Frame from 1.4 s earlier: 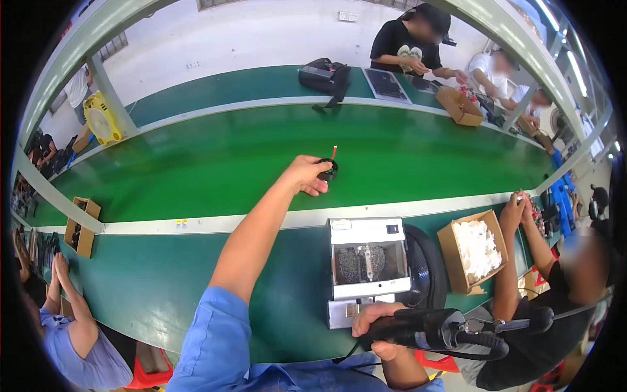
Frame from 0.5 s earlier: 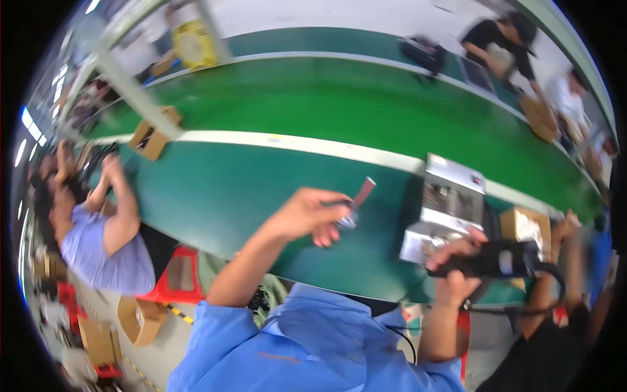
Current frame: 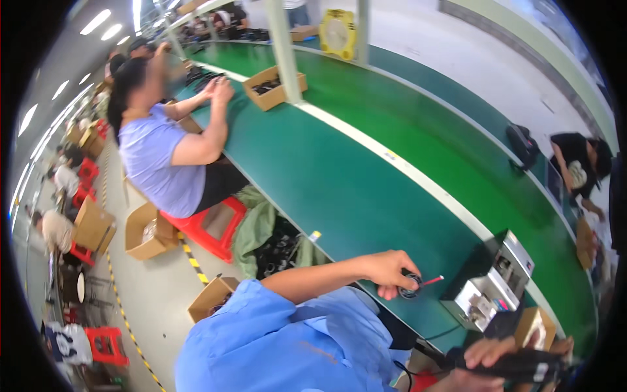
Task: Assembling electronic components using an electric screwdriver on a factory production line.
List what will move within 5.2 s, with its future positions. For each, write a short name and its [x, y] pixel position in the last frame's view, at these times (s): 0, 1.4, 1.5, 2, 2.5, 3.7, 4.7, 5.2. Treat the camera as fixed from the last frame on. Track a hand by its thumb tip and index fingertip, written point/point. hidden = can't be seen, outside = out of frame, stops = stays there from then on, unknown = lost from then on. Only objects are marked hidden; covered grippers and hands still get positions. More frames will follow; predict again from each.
round black component with red wire: [409, 284] [401, 282] [404, 286] [409, 294] [415, 295] [423, 302] [418, 306] [418, 286]
black electric screwdriver: [509, 366] [512, 379] [517, 367] [535, 336] [539, 316] [503, 330] [496, 327] [537, 342]
left hand: [416, 286]/[419, 283] [408, 281]/[412, 275] [408, 285]/[411, 281] [416, 296]/[416, 291] [423, 294]/[423, 290] [429, 301]/[431, 300] [423, 306]/[424, 306] [412, 288]/[428, 277]
right hand: outside/[509, 347] outside/[547, 343] outside/[545, 332] [535, 362]/[540, 300] [540, 333]/[538, 286] [506, 371]/[522, 296] [501, 362]/[500, 298] [539, 377]/[558, 308]

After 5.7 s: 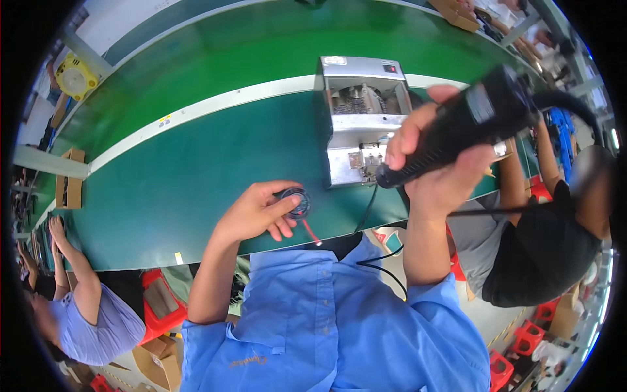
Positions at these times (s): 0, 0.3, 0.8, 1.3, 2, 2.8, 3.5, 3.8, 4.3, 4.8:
round black component with red wire: [294, 203] [318, 211] [322, 211] [321, 211] [321, 211] [264, 204] [223, 189] [225, 196] [121, 188] [115, 193]
black electric screwdriver: [458, 127] [456, 212] [430, 205] [422, 199] [408, 209] [429, 173] [420, 154] [423, 157] [426, 149] [399, 153]
left hand: [299, 198]/[301, 190] [320, 207]/[326, 200] [323, 206]/[327, 200] [323, 205]/[329, 201] [322, 205]/[329, 202] [263, 201]/[269, 189] [197, 175]/[200, 170] [241, 205]/[215, 177] [131, 186]/[115, 182] [122, 190]/[98, 184]
right hand: [503, 161]/[428, 87] [507, 260]/[445, 138] [477, 260]/[413, 145] [475, 251]/[406, 140] [457, 261]/[383, 156] [461, 215]/[373, 125] [480, 186]/[416, 98] [478, 181]/[419, 100] [477, 162]/[425, 104] [470, 159]/[418, 106]

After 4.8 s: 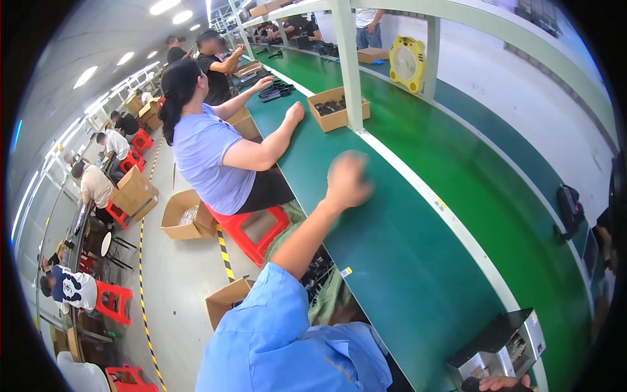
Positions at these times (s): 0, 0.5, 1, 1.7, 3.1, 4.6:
left hand: [368, 182]/[364, 155] [454, 274]/[462, 264] [472, 285]/[481, 271] [471, 284]/[479, 268] [465, 282]/[473, 270] unknown
right hand: outside/[526, 377] outside/[515, 382] outside/[511, 384] outside/[518, 377] outside/[503, 377] outside/[497, 378]

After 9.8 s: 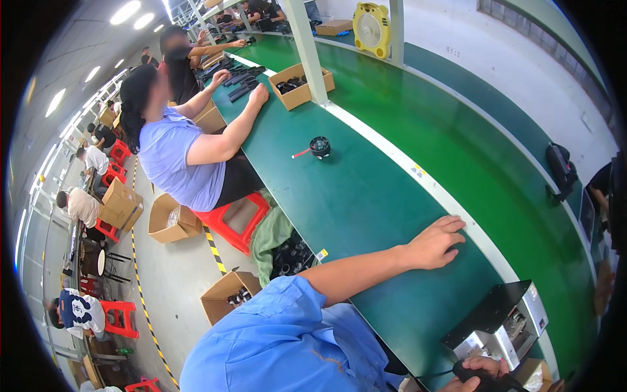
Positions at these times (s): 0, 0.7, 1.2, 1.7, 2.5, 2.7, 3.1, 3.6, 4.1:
black electric screwdriver: [488, 380] [488, 381] [487, 384] [482, 391] [476, 368] [476, 371] [473, 377] [472, 384] [470, 387]
right hand: [481, 381]/[502, 361] [482, 381]/[503, 359] [481, 382]/[501, 361] [458, 374]/[496, 358] [453, 354]/[491, 346] [453, 355]/[490, 346] [449, 357]/[489, 348] stops

